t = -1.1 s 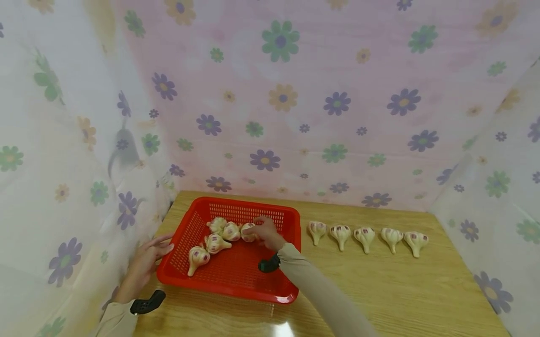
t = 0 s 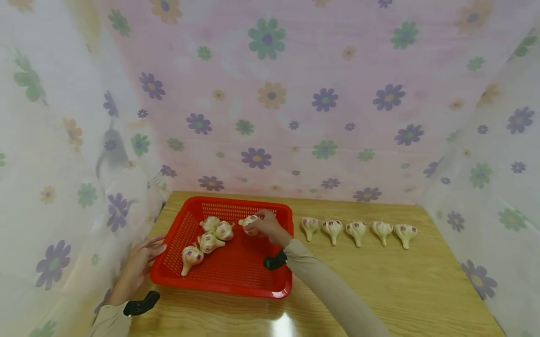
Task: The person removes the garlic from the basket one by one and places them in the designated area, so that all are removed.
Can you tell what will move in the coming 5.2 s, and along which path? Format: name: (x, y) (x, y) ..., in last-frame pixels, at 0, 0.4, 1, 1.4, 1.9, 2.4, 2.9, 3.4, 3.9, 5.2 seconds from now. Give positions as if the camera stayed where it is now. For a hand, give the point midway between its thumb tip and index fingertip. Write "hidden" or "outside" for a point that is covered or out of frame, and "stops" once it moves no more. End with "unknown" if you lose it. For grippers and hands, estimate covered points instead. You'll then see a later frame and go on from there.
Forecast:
white garlic bulb with purple marks: (251, 225) (260, 219) (271, 216) (280, 217) (294, 219) (300, 222) (306, 227) (313, 234) (315, 243) (309, 249)
right hand: (256, 222) (266, 217) (276, 212) (288, 212) (302, 214) (309, 216) (315, 222) (323, 228) (323, 237) (316, 249)

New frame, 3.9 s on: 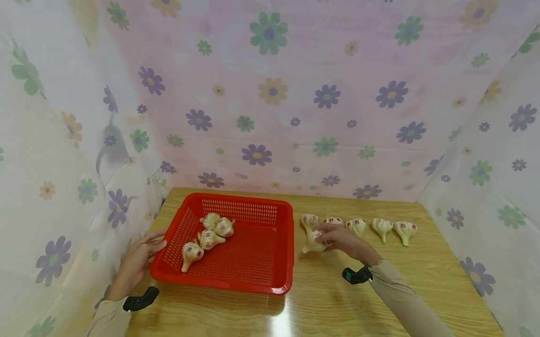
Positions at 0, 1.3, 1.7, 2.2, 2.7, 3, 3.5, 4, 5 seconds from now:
right hand: (324, 235) (316, 247) (312, 241) (312, 241) (314, 238) (315, 238) (312, 220) (286, 215) (247, 218)

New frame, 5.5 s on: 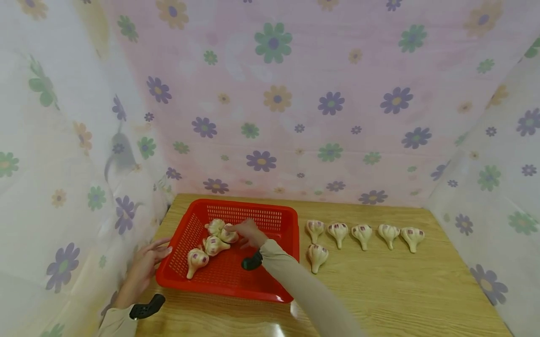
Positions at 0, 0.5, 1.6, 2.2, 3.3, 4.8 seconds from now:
white garlic bulb with purple marks: (229, 234) (229, 232) (240, 222) (247, 222) (269, 226) (318, 225)
right hand: (236, 232) (233, 232) (248, 220) (256, 218) (279, 221) (332, 218)

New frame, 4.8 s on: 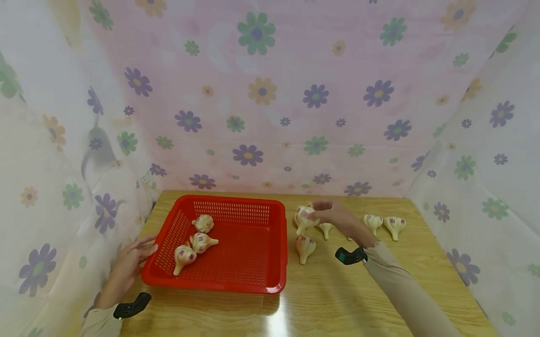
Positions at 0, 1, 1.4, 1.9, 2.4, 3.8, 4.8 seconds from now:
white garlic bulb with purple marks: (305, 218) (327, 233) (332, 241) (333, 248) stops
right hand: (318, 210) (338, 227) (342, 232) (340, 240) stops

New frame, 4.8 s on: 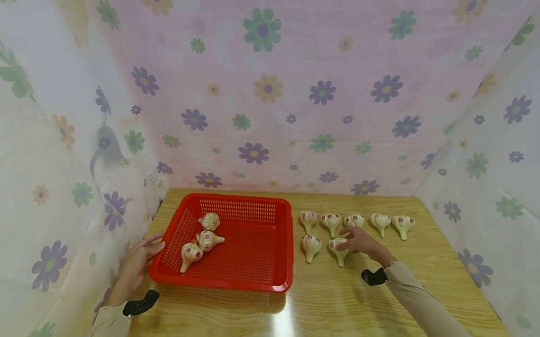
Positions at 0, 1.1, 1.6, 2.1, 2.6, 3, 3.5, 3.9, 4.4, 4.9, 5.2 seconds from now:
white garlic bulb with purple marks: (207, 241) (207, 241) (207, 241) (207, 241) (207, 241) (207, 241) (207, 241) (205, 240) (207, 241) (213, 245) (220, 244)
right hand: (346, 241) (322, 221) (297, 217) (271, 219) (250, 223) (235, 228) (219, 237) (210, 242) (211, 244) (216, 247) (222, 246)

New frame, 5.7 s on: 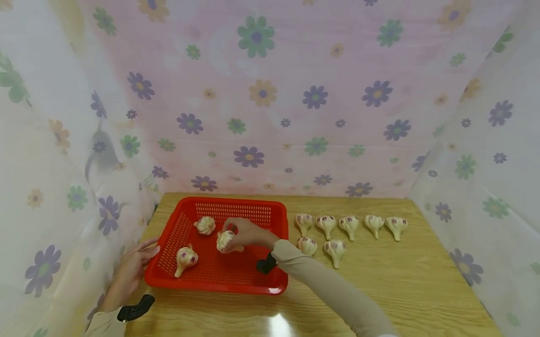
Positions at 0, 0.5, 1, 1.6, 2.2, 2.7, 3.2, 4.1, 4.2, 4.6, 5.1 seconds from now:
white garlic bulb with purple marks: (226, 242) (236, 233) (249, 230) (265, 224) (286, 223) (306, 225) (326, 224) (344, 227) (345, 228) (350, 232) (353, 237)
right hand: (230, 243) (240, 235) (255, 231) (272, 223) (294, 224) (314, 225) (334, 224) (353, 224) (354, 225) (358, 229) (360, 231)

